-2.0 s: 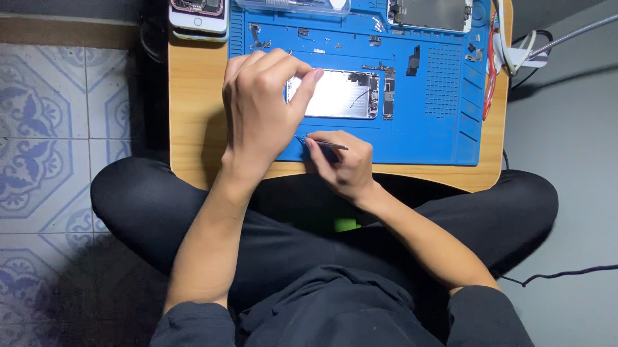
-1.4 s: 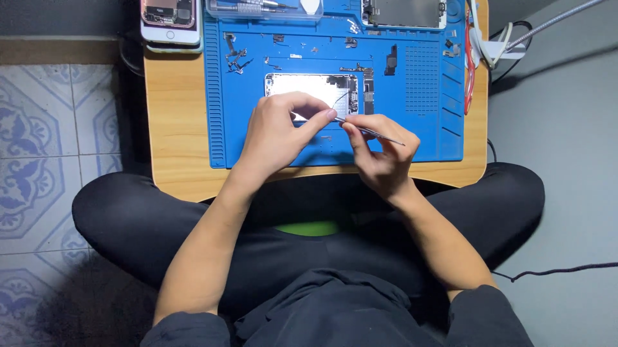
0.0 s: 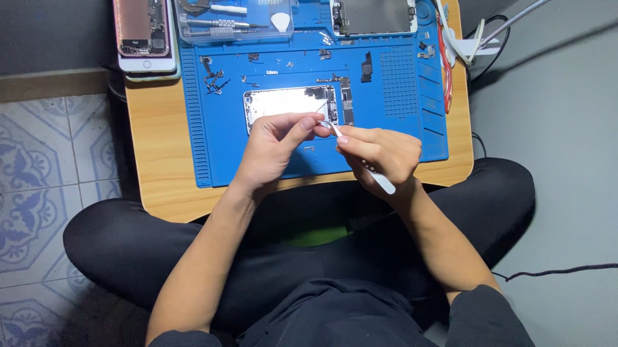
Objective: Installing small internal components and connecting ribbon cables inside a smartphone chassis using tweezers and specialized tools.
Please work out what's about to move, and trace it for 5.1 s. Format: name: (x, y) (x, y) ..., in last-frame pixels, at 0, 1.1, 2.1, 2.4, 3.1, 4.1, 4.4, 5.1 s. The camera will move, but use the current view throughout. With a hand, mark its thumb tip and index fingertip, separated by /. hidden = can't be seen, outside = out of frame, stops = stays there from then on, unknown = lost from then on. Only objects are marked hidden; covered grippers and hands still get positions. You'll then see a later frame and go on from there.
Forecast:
metal curved tweezers: (361, 159) (366, 151) (377, 126) (378, 126) (387, 123) (359, 130) stops
tiny metal phone component: (321, 122) (321, 123) (324, 129) (325, 130) (334, 127) stops
left hand: (315, 120)/(326, 116) (319, 124)/(327, 114) (323, 132)/(327, 127) (323, 132)/(327, 129) (327, 133)/(326, 129) (327, 135)/(322, 120) stops
right hand: (343, 142)/(336, 141) (342, 135)/(335, 135) (355, 124)/(353, 126) (355, 124)/(352, 125) (366, 120)/(360, 122) (344, 121)/(340, 124) stops

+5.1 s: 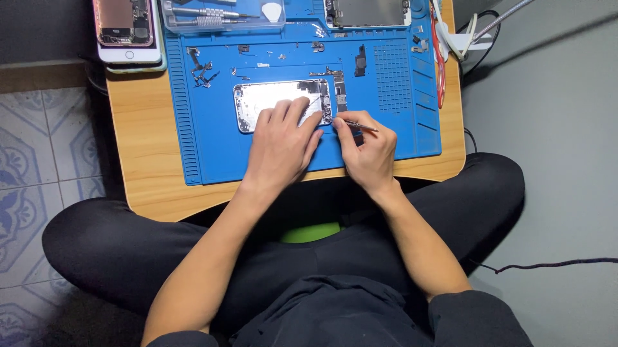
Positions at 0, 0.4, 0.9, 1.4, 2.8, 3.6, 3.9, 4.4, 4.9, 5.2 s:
metal curved tweezers: (352, 124) (355, 123) (353, 124) (404, 80) (406, 62) stops
blue-handled screwdriver: hidden hidden hidden hidden outside outside outside (401, 74) (384, 81) (362, 91)
right hand: (339, 118)/(337, 122) (342, 116)/(338, 121) (340, 116)/(337, 120) (408, 82)/(400, 62) (311, 14)/(309, 10) outside outside (397, 70)/(407, 60) (382, 86)/(392, 65) (349, 97)/(376, 74)

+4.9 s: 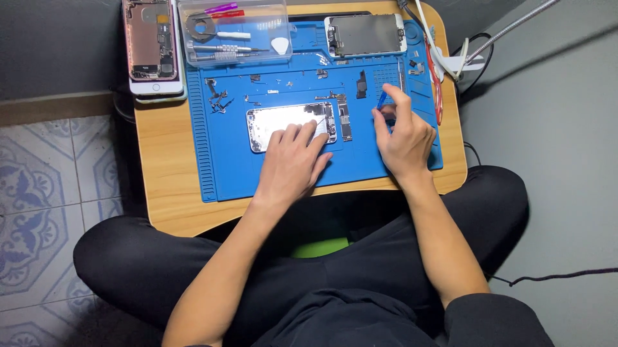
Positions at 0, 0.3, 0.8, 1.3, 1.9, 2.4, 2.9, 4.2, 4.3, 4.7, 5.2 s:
blue-handled screwdriver: (380, 102) (360, 112) (342, 120) (341, 119) (338, 122) (338, 123) (338, 120) (337, 122) (336, 124) (339, 120) (338, 118)
right hand: (379, 106)/(387, 88) (350, 117)/(373, 97) (334, 125)/(350, 109) (334, 123)/(349, 109) (332, 118)/(336, 115) (332, 119)/(334, 118) stops

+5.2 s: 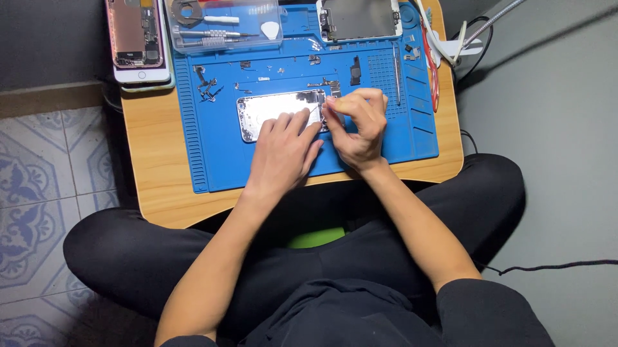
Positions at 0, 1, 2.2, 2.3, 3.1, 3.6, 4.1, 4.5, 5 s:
blue-handled screwdriver: (329, 106) (326, 107) (329, 110) (329, 111) (392, 111) stops
right hand: (320, 106)/(323, 104) (317, 107)/(321, 105) (319, 107)/(327, 106) (321, 106)/(328, 107) (379, 102)/(411, 98) (385, 103)/(419, 99) (381, 103)/(412, 99) (381, 101)/(410, 97) (378, 102)/(407, 97)

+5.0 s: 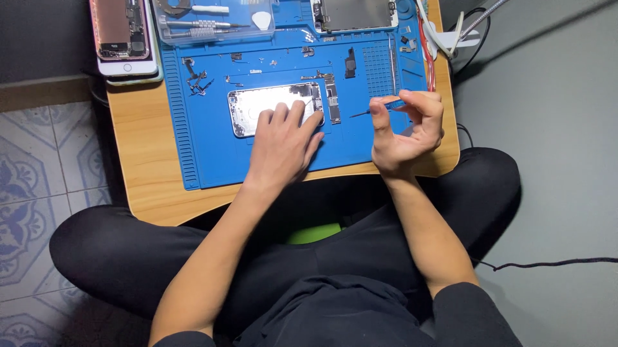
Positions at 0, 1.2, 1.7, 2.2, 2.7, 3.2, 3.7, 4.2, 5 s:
blue-handled screwdriver: (386, 107) (384, 109) (378, 100) (289, 23) outside outside stops
left hand: (321, 131)/(318, 114) (323, 118)/(314, 95) (326, 122)/(317, 96) (325, 124)/(310, 95) (324, 121)/(306, 99) (324, 120)/(308, 95) (321, 118)/(308, 86) (312, 120)/(312, 102) (308, 127)/(312, 93)
right hand: (373, 96)/(402, 91) (368, 98)/(398, 92) (358, 89)/(375, 90) (280, 29)/(276, 13) outside outside (400, 21)/(412, 11) (400, 49)/(411, 53) (401, 55)/(409, 61)

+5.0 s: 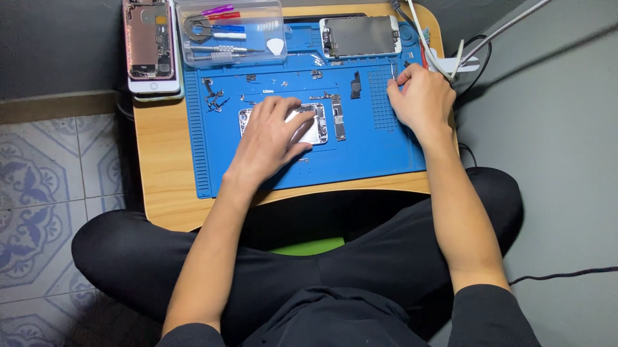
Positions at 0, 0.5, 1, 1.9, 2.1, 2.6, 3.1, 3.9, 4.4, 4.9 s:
metal curved tweezers: (395, 87) (396, 89) (399, 76) (298, 162) (299, 163) (325, 143) (334, 144) (341, 142) stops
open silver phone chassis: (283, 126) (276, 126) (272, 126) stops
small dark metal bracket: hidden hidden hidden (270, 166) (269, 166) (290, 141) (302, 143) (308, 138) stops
left hand: (307, 146)/(310, 115) (298, 145)/(305, 115) (295, 146)/(299, 105) (254, 132)/(255, 129) (255, 133)/(257, 128) (268, 114)/(283, 145) (298, 129)/(309, 153) (302, 130)/(315, 146) (303, 129)/(315, 141) (305, 129)/(317, 138)
right hand: (395, 82)/(403, 87) (395, 82)/(404, 86) (396, 77)/(402, 77) (295, 165)/(294, 161) (294, 165)/(294, 162) (320, 141)/(320, 142) (330, 140)/(330, 140) (337, 139)/(335, 138) stops

